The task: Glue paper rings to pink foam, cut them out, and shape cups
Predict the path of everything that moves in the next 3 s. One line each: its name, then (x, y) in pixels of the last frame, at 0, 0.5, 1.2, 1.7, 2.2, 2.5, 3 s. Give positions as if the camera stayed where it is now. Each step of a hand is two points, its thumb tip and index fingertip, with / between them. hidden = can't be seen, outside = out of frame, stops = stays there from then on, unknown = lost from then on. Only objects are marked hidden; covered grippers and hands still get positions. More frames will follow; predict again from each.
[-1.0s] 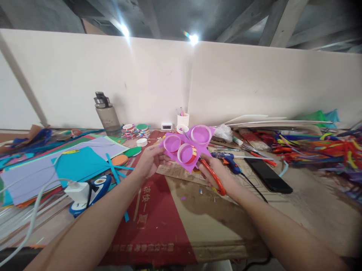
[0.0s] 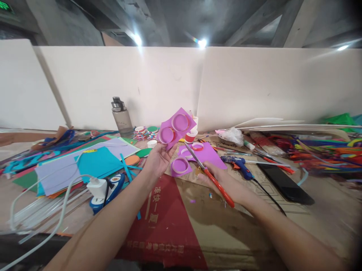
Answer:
red and yellow handled scissors: (207, 172) (207, 170) (211, 167) stops
small pink foam piece with red-white ring: (167, 135) (170, 136) (182, 141) (183, 141) (183, 141) (186, 143) (184, 146)
small pink foam piece with paper ring: (181, 122) (185, 124) (199, 133) (199, 132) (199, 132) (203, 135) (201, 137)
left hand: (168, 146)/(164, 143) (170, 147)/(167, 146) (182, 150)/(180, 145) (183, 150)/(181, 147) (184, 151)/(180, 151) (186, 154)/(181, 154) (175, 144)/(183, 144)
right hand: (199, 179)/(203, 177) (200, 175)/(203, 176) (200, 170)/(206, 174) (202, 167)/(205, 172) (204, 168)/(205, 172) (204, 167)/(208, 172) (203, 169)/(208, 175)

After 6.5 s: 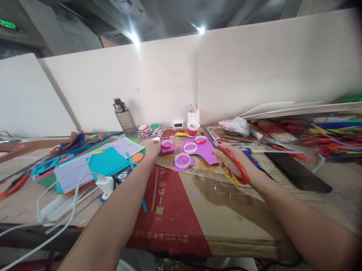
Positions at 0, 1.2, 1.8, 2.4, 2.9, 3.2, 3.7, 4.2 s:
red and yellow handled scissors: (222, 150) (234, 140) (244, 130) (241, 134) (246, 131) (258, 125) (218, 156) (218, 157)
large pink foam sheet with two rings: (203, 150) (208, 147) (210, 137) (211, 152) (204, 148) (185, 119) (178, 112) (180, 113)
left hand: (164, 142)/(164, 142) (192, 144)/(192, 143) (185, 124)/(188, 125) (174, 123)/(179, 128) (185, 140)/(188, 136) (173, 128)/(173, 125) (168, 124)/(170, 123) (171, 125)/(172, 126)
right hand: (211, 153)/(216, 157) (222, 140)/(226, 145) (228, 135)/(234, 134) (224, 143)/(223, 134) (227, 138)/(229, 131) (239, 131)/(248, 122) (208, 162)/(212, 162) (208, 159)/(214, 163)

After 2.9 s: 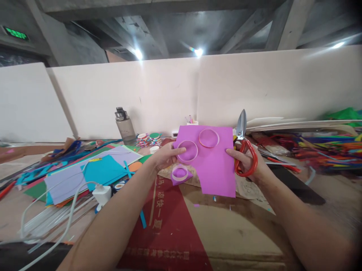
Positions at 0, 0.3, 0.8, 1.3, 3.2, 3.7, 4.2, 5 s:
red and yellow handled scissors: (243, 143) (254, 138) (218, 167) stops
large pink foam sheet with two rings: (208, 158) (189, 131) (183, 124) (185, 125) (203, 134) (206, 136) (201, 138) (203, 140)
left hand: (186, 150)/(189, 146) (174, 138)/(174, 135) (169, 134)/(172, 134) (173, 135)/(173, 136) (193, 151)/(190, 150) (193, 149)/(189, 149) (188, 146)/(183, 144) (190, 147)/(186, 146)
right hand: (227, 150)/(228, 143) (238, 143)/(245, 135) (208, 172)/(212, 173) (209, 170)/(214, 173) (209, 167)/(210, 171) (208, 168)/(212, 173) (207, 170)/(210, 175) (209, 170)/(214, 176)

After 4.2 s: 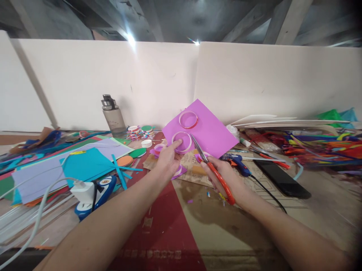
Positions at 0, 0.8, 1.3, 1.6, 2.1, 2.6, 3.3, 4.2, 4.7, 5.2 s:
large pink foam sheet with two rings: (200, 130) (201, 133) (202, 134) (200, 137) (199, 142) (201, 143) (203, 144) (199, 131) (205, 130) (204, 135)
left hand: (183, 140)/(178, 138) (184, 142)/(181, 141) (186, 143)/(183, 142) (185, 145)/(182, 141) (185, 147)/(184, 143) (187, 142)/(184, 140) (188, 143)/(186, 140) (179, 136)/(175, 134) (169, 129)/(176, 131) (179, 137)/(178, 136)

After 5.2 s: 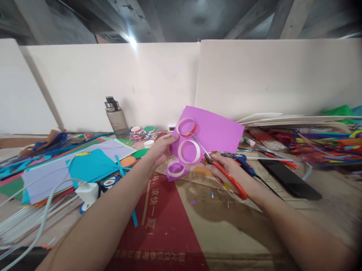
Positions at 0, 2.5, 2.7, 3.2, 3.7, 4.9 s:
red and yellow handled scissors: (215, 163) (222, 171) (222, 170) (222, 172) (215, 162) (216, 161)
large pink foam sheet with two rings: (206, 134) (205, 133) (205, 133) (206, 136) (204, 139) (204, 142)
left hand: (181, 137)/(180, 136) (196, 144)/(191, 140) (194, 144)/(191, 140) (192, 147)/(191, 142) (186, 141)/(185, 138) (186, 142)/(186, 138)
right hand: (210, 168)/(209, 169) (208, 169)/(206, 169) (207, 170)/(203, 163) (209, 170)/(205, 166) (207, 167)/(211, 172) (207, 165)/(214, 172)

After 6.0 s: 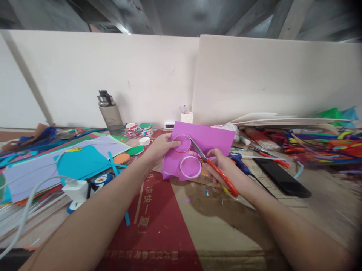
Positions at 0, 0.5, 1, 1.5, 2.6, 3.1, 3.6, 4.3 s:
red and yellow handled scissors: (209, 162) (210, 160) (210, 158) (211, 158) (221, 169) (224, 174) (227, 179) (201, 188)
large pink foam sheet with two rings: (198, 147) (200, 146) (201, 146) (201, 144) (203, 143) (204, 145) (206, 152) (164, 137)
left hand: (184, 144)/(185, 140) (186, 146)/(187, 142) (186, 145)/(189, 140) (185, 145)/(188, 136) (187, 144)/(187, 140) (192, 145)/(191, 142) (195, 151)/(196, 147) (158, 131)/(158, 128)
right hand: (203, 167)/(206, 159) (203, 164)/(205, 167) (204, 162)/(209, 166) (205, 166)/(209, 166) (207, 171)/(205, 165) unknown

